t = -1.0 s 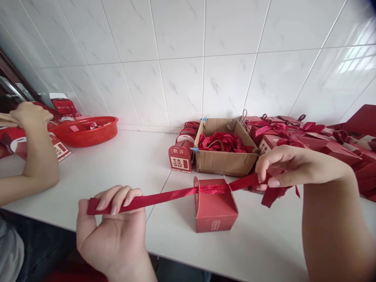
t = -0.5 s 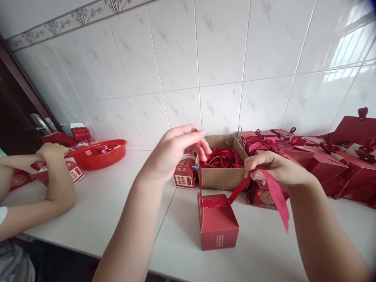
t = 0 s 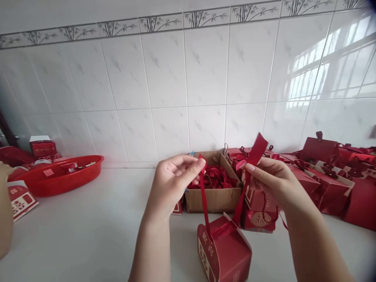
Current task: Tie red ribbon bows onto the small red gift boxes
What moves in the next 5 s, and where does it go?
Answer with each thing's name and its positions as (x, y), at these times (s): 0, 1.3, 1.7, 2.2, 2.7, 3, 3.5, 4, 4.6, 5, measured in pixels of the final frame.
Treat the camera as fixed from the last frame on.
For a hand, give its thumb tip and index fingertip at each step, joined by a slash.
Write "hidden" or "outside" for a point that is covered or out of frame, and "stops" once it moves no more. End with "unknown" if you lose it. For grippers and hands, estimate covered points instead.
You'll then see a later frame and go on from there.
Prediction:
red satin ribbon: (219, 230) (219, 220) (220, 220) (220, 219) (222, 220) (223, 219) (223, 218) (224, 218) stops
left hand: (205, 160)/(202, 169) (208, 166)/(202, 163) (204, 158)/(199, 158) (200, 155)/(190, 158) (201, 154)/(196, 152) (198, 157)/(199, 154) (205, 165)/(205, 151) (208, 164)/(208, 154) (210, 169)/(211, 156) (214, 168)/(214, 155)
right hand: (247, 168)/(252, 179) (252, 164)/(253, 166) (253, 163)/(254, 161) (249, 164)/(249, 161) (251, 163)/(253, 161) (251, 162)/(253, 162) (252, 161)/(255, 160) (249, 161)/(251, 159) stops

